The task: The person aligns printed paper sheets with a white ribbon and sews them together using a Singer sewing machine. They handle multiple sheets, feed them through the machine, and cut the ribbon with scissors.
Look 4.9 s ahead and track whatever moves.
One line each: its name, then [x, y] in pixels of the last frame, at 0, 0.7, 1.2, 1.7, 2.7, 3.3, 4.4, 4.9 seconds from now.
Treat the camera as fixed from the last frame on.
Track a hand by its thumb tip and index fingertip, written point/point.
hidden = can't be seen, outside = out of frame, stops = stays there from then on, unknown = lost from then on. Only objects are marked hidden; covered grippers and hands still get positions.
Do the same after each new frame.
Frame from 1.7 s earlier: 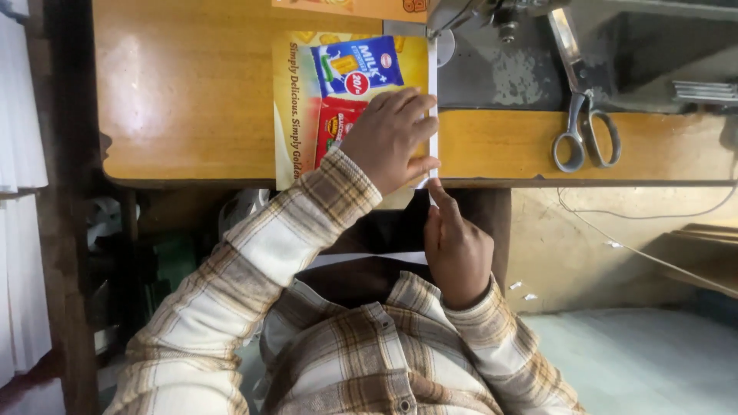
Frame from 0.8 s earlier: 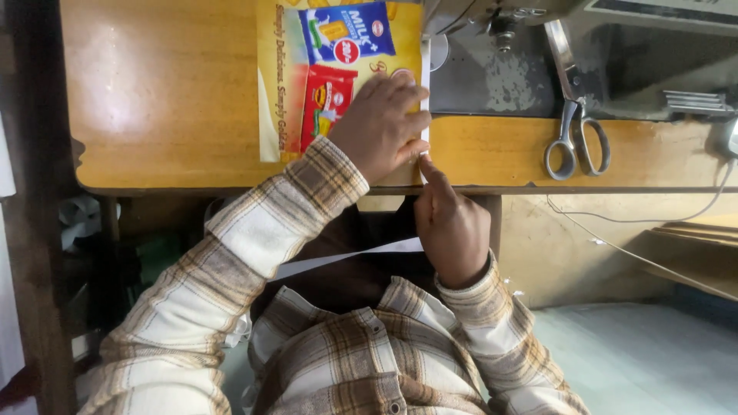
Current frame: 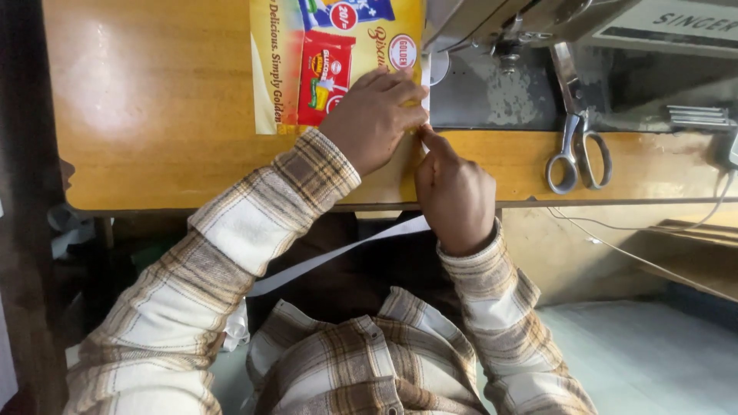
white ribbon: [426, 115] [429, 158] [432, 166] [430, 181] [433, 176] [437, 169] [432, 176] [432, 166]
left hand: [407, 122]/[423, 123] [436, 136]/[428, 128] [437, 153]/[437, 124] [438, 176]/[432, 144] [419, 146]/[441, 137] [444, 169]/[436, 151] [441, 179]/[434, 155] [441, 175]/[438, 141]
right hand: [434, 156]/[426, 130] [436, 197]/[436, 170] [434, 220]/[435, 191] [433, 222]/[434, 192] [440, 241]/[433, 209] [439, 220]/[436, 195] [434, 231]/[433, 200] [437, 230]/[431, 194]

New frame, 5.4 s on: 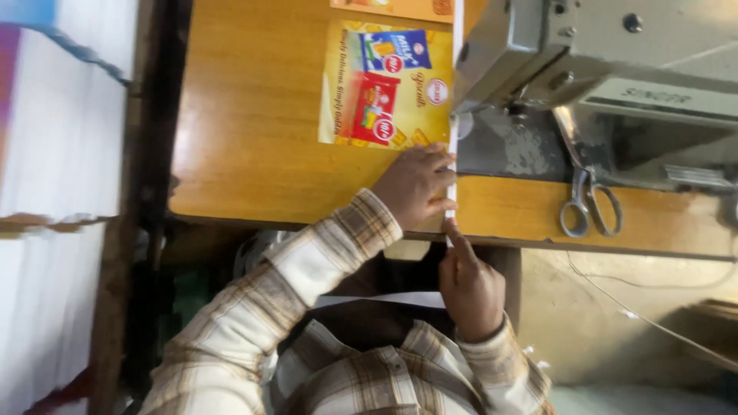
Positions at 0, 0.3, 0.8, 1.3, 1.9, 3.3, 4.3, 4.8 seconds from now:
purple and orange Kadogo advert sheet: [392, 8] outside outside stops
left hand: [461, 207]/[455, 181] [457, 196]/[457, 171] [457, 200]/[454, 170] [452, 232]/[451, 218] [437, 244]/[452, 230] [438, 248]/[447, 237] [456, 222]/[456, 191] [458, 217]/[460, 185]
right hand: [451, 254]/[448, 221] [453, 246]/[453, 217] [450, 258]/[454, 229] [453, 259]/[453, 234] [451, 259]/[453, 236] [450, 262]/[452, 238] [459, 232]/[448, 232] unknown

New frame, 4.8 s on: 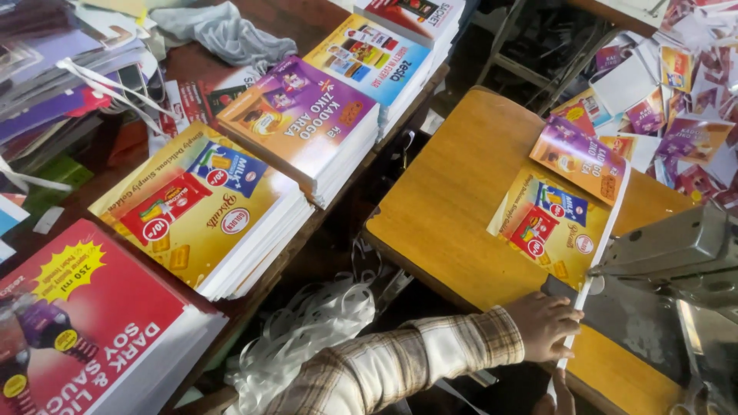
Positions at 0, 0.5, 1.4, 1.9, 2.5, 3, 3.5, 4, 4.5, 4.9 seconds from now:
yellow biscuit advert sheet: [550, 224] [550, 224] [550, 224] [550, 224] [547, 220] [554, 225] [563, 223] [573, 218] [580, 223] [567, 213]
left hand: [572, 354]/[578, 329] [572, 348]/[576, 329] [331, 40]/[317, 23] [430, 129]/[425, 104] [576, 329]/[581, 282] [586, 340]/[592, 307] [580, 355]/[578, 319] [587, 345]/[580, 308] [587, 338]/[583, 310] [579, 369]/[585, 336]

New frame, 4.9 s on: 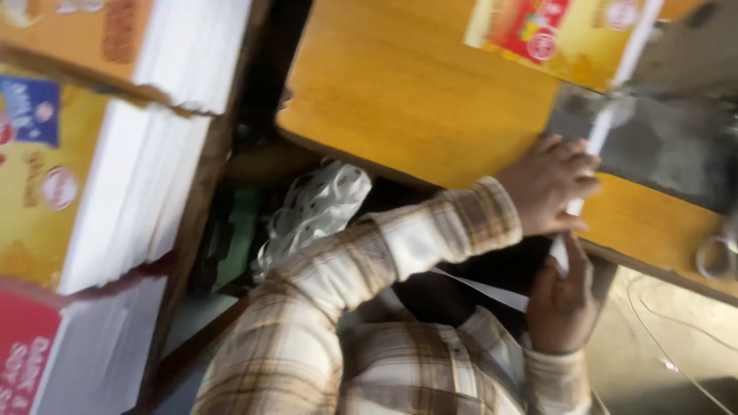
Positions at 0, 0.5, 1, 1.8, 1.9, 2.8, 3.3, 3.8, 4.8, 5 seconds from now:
left hand: [583, 228]/[594, 189] [579, 233]/[591, 198] [567, 238]/[577, 207] [566, 241]/[572, 212] [559, 238]/[575, 208] [208, 217]/[192, 197] [146, 234]/[117, 220] outside [88, 293]/[27, 285] [105, 334]/[20, 305]
right hand: [554, 257]/[567, 233] [549, 268]/[562, 246] [541, 274]/[554, 250] [537, 278]/[550, 252] [536, 278]/[549, 251] [537, 275]/[551, 245] [535, 272]/[549, 244] [534, 278]/[552, 246] [532, 282]/[547, 251] [534, 281]/[548, 250]

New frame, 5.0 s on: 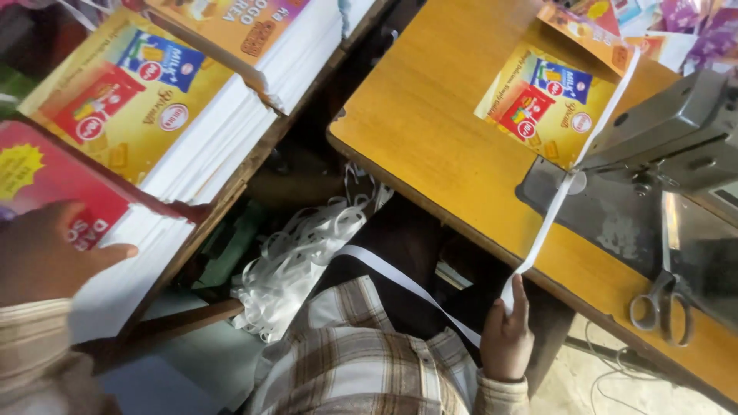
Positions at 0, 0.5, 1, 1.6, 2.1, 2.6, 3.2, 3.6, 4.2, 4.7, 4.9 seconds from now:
red soy sauce advert sheet: [40, 207] [222, 170] [427, 127] [500, 184] [502, 201] [505, 194] [501, 191] stops
white ribbon: [542, 233] [540, 232] [545, 235] [535, 248] [543, 244] [543, 244] [546, 241] [548, 239] [543, 238] [543, 235] [546, 231]
right hand: [504, 304]/[517, 279] [501, 302]/[516, 277] [502, 302]/[520, 276] [502, 306]/[521, 280] [511, 303]/[528, 277] [513, 302]/[528, 277] [513, 298]/[532, 277] [525, 282]/[540, 263] [512, 288]/[535, 265] [518, 288]/[534, 263] [521, 285]/[539, 261]

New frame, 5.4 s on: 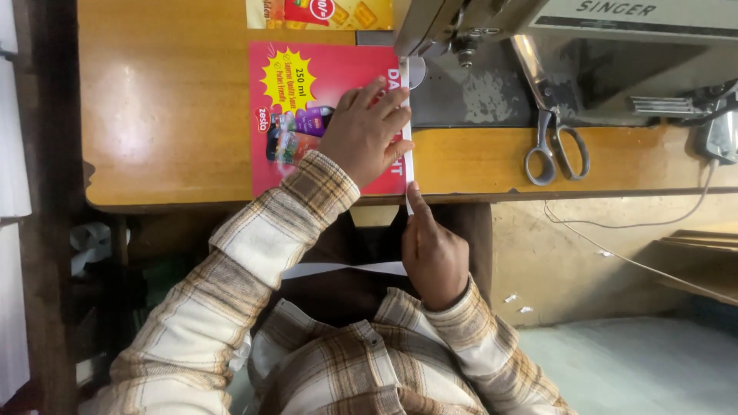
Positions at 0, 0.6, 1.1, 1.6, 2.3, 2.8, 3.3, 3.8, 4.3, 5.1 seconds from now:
yellow biscuit advert sheet: [321, 13] outside outside outside hidden hidden hidden hidden hidden hidden
red soy sauce advert sheet: [329, 120] [326, 87] [326, 66] [328, 48] [327, 49] [327, 51] [325, 54] [327, 36] [325, 22] [324, 21]
white ribbon: [408, 156] [408, 140] [406, 117] [409, 109] [413, 165] [411, 166] [410, 168] [409, 145] [410, 145] [411, 168]
left hand: [413, 148]/[405, 117] [398, 165]/[408, 153] [402, 140]/[410, 129] [404, 130]/[410, 116] [418, 133]/[404, 126] [419, 150]/[408, 129] [423, 177]/[409, 145] [419, 158]/[405, 126] [414, 151]/[407, 127] [425, 188]/[412, 159]
right hand: [415, 221]/[412, 186] [417, 194]/[410, 159] [415, 168]/[408, 138] [418, 151]/[408, 129] [422, 229]/[420, 197] [419, 231]/[410, 198] [416, 229]/[408, 196] [416, 207]/[410, 176] [415, 199]/[412, 171] [419, 240]/[412, 207]

